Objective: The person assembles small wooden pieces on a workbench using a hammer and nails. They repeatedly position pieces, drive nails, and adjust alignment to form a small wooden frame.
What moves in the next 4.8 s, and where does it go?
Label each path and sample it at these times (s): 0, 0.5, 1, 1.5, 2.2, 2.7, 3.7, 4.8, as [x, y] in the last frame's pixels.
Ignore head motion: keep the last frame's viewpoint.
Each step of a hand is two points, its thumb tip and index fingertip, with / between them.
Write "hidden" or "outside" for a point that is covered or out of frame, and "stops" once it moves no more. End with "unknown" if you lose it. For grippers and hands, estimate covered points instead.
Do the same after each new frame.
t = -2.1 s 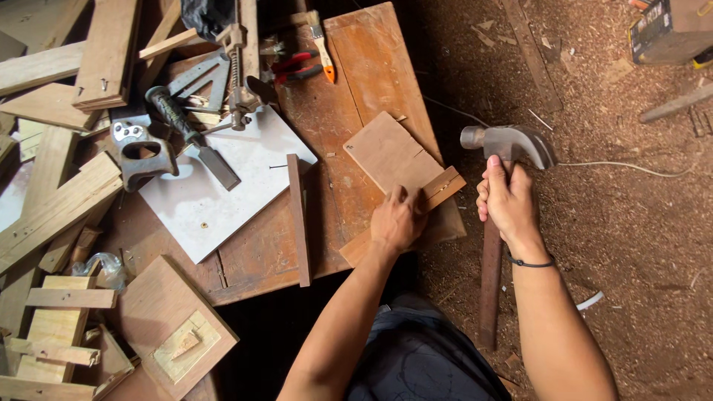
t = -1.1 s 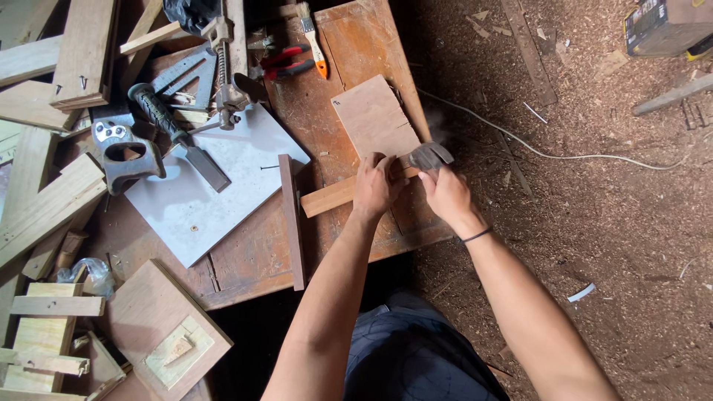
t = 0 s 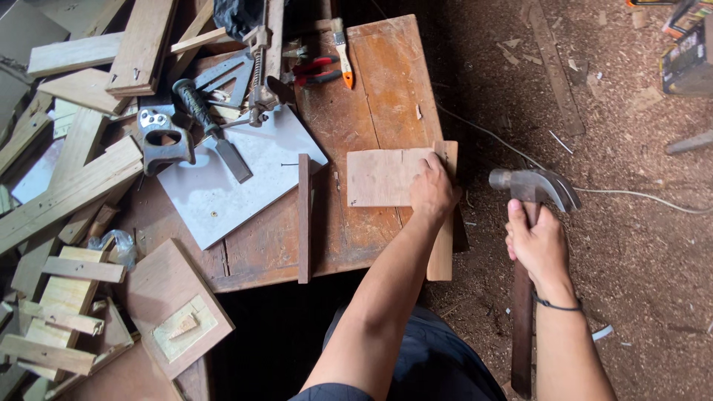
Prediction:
claw hammer with wooden handle: [527, 245] [451, 231] [422, 220] [420, 214] [425, 213] [425, 211] [427, 211] [455, 160]
light brown wooden strip: [442, 212] [437, 184] stops
small thin plywood panel: [396, 177] [384, 165] stops
dark wooden strip with nail: [304, 218] [304, 218] [320, 198] [348, 209] [355, 215] [353, 212] [355, 211] [338, 168]
left hand: [459, 188]/[434, 161] [343, 172]/[320, 152] [327, 182]/[321, 170] [355, 183]/[338, 181] [359, 184]/[329, 173] [358, 178]/[337, 170] [344, 176]/[363, 175] [348, 163]/[350, 148]
right hand: [511, 203]/[511, 225] [425, 198]/[436, 216] [397, 191]/[404, 201] [397, 186]/[406, 202] [399, 184]/[406, 199] [399, 184]/[406, 198] [404, 180]/[405, 196] [437, 118]/[433, 144]

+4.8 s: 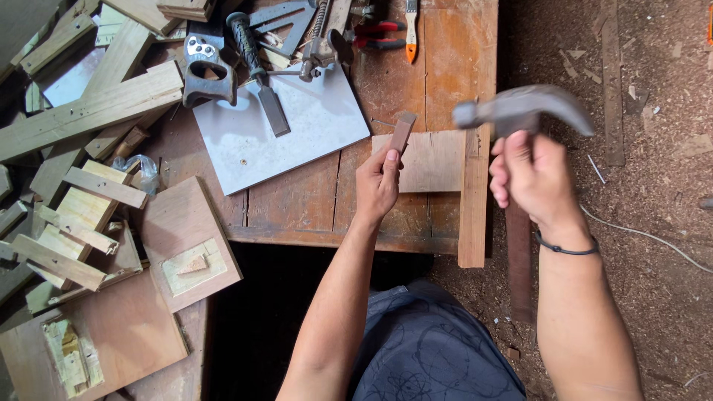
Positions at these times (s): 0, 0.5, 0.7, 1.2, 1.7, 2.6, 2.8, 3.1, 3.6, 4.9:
claw hammer with wooden handle: [518, 178] [496, 178] [477, 188] [423, 200] [341, 169] [292, 84] [293, 67] [344, 78] [380, 151] [360, 168]
dark wooden strip with nail: [391, 158] [385, 153] [388, 157] [319, 202] [249, 175] [216, 156] [244, 162] [278, 187] [310, 206] [310, 206]
chisel with blue-capped handle: [260, 75] [260, 75] [260, 75] [260, 75] [260, 75] [261, 63] [252, 47] [297, 45] [340, 103] [318, 111]
left hand: [394, 153]/[397, 136] [382, 153]/[391, 147] [387, 155]/[398, 166] [314, 162]/[332, 167] [265, 145]/[286, 156] [271, 161]/[263, 150] [297, 170]/[292, 156] [321, 188]/[315, 186] [298, 149]/[294, 144] [291, 88]/[321, 90]
right hand: [514, 131]/[496, 156] [491, 139]/[477, 163] [443, 161]/[453, 191] [405, 182]/[410, 155] [312, 144]/[329, 138] [256, 63]/[269, 48] [253, 48]/[268, 34] [305, 55]/[315, 33] [344, 130]/[348, 114] [342, 154]/[338, 118]

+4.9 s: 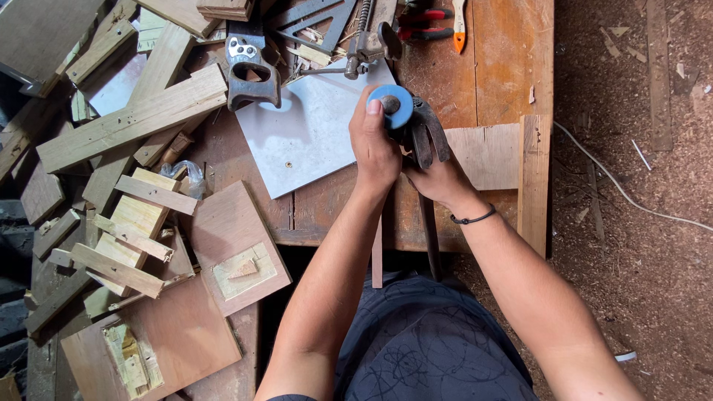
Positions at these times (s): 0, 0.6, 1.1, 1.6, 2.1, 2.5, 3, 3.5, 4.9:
claw hammer with wooden handle: [424, 178] [435, 181] [512, 134] [525, 84] [540, 84] [544, 87] [540, 82] [542, 82] [543, 95]
chisel with blue-capped handle: [391, 123] [391, 128] [385, 138] [388, 136] [380, 117] [410, 115] [420, 118] [410, 119] [426, 128]
left hand: [371, 102]/[397, 101] [378, 120]/[396, 114] [417, 124]/[402, 123] [412, 125]/[400, 119] [401, 105]/[395, 103] [433, 120]/[430, 99] [443, 113]/[436, 94] [429, 114]/[422, 98] [445, 124]/[433, 114]
right hand: [404, 162]/[402, 125] [407, 165]/[408, 135] [461, 113]/[471, 88] [469, 96]/[493, 49] [477, 100]/[499, 53] [476, 105]/[489, 65] [480, 103]/[492, 61] [481, 94]/[492, 53] [489, 99]/[499, 83]

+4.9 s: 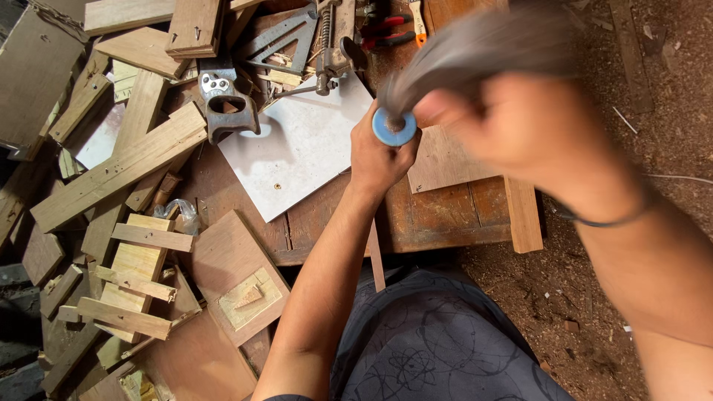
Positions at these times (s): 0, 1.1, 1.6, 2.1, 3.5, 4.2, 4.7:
claw hammer with wooden handle: [485, 84] [457, 32] [480, 106] [466, 118] [415, 110] [469, 77] [477, 154]
chisel with blue-capped handle: [393, 130] [360, 134] [358, 144] [336, 155] [323, 168] [320, 117] [302, 116]
left hand: [416, 124]/[403, 117] [377, 124]/[371, 122] [374, 125]/[371, 128] [353, 137]/[353, 140] [343, 149]/[340, 151] [345, 95]/[338, 96] [298, 56]/[294, 65]
right hand: [433, 94]/[447, 79] [406, 73]/[419, 51] [347, 109]/[365, 75] [324, 137]/[318, 82] [302, 159]/[298, 120] [408, 69]/[407, 39] [438, 138]/[432, 118]

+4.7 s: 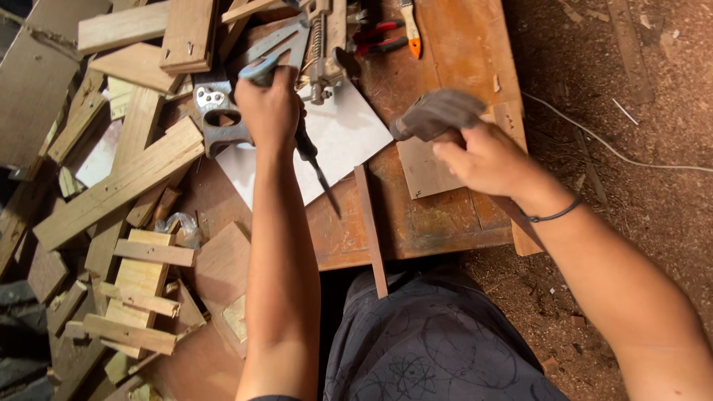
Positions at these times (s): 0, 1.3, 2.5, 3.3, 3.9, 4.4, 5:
claw hammer with wooden handle: [474, 162] [456, 174] [449, 116] [464, 103] [459, 125] [460, 129] [469, 131]
dark wooden strip with nail: [371, 231] [359, 159] [384, 122] [371, 109] [361, 86] [377, 102] [388, 112]
chisel with blue-capped handle: [295, 131] [295, 181] stops
left hand: [290, 70]/[286, 78] [371, 141]/[351, 115] [382, 78]/[392, 57] [370, 75]/[388, 60] [365, 65]/[371, 33] [384, 86]/[392, 66] [396, 95]/[402, 101]
right hand: [433, 147]/[427, 127] [424, 132]/[466, 75] [486, 22]/[445, 29] [415, 22]/[418, 50] [399, 49]/[413, 71] [403, 83]/[418, 105] [410, 102]/[426, 121]

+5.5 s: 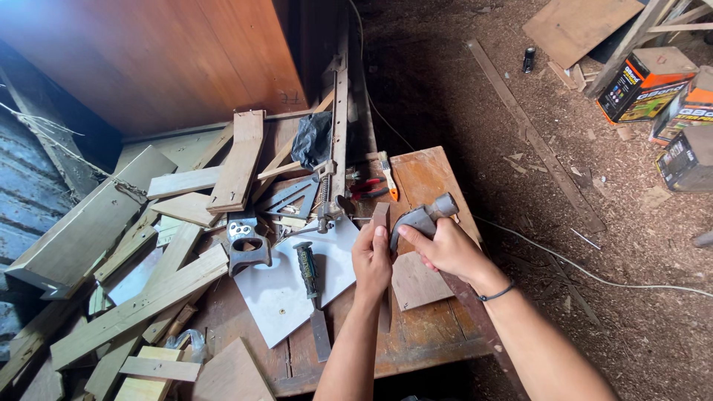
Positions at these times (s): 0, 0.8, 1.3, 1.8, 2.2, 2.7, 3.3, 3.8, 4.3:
claw hammer with wooden handle: [451, 273] [463, 264] [460, 256] [461, 268] [452, 272] [466, 245] [440, 281] [421, 284] [436, 228]
dark wooden strip with nail: [382, 262] [390, 248] [387, 245] [392, 248] [373, 250] [390, 286] [357, 258] [349, 277] [347, 274]
left hand: [380, 229]/[392, 228] [402, 235]/[410, 234] [399, 226]/[405, 227] [402, 231]/[405, 225] [378, 213]/[385, 213] [386, 245]/[397, 237] [356, 229]/[362, 234] [337, 238]/[342, 224] [345, 235]/[347, 214]
right hand: [403, 232]/[423, 252] [414, 246]/[432, 257] [411, 244]/[425, 244] [409, 253]/[416, 251] [391, 233]/[399, 231] [408, 216]/[413, 218] [394, 252]/[393, 237] [388, 262]/[397, 202] [393, 210]/[391, 176]

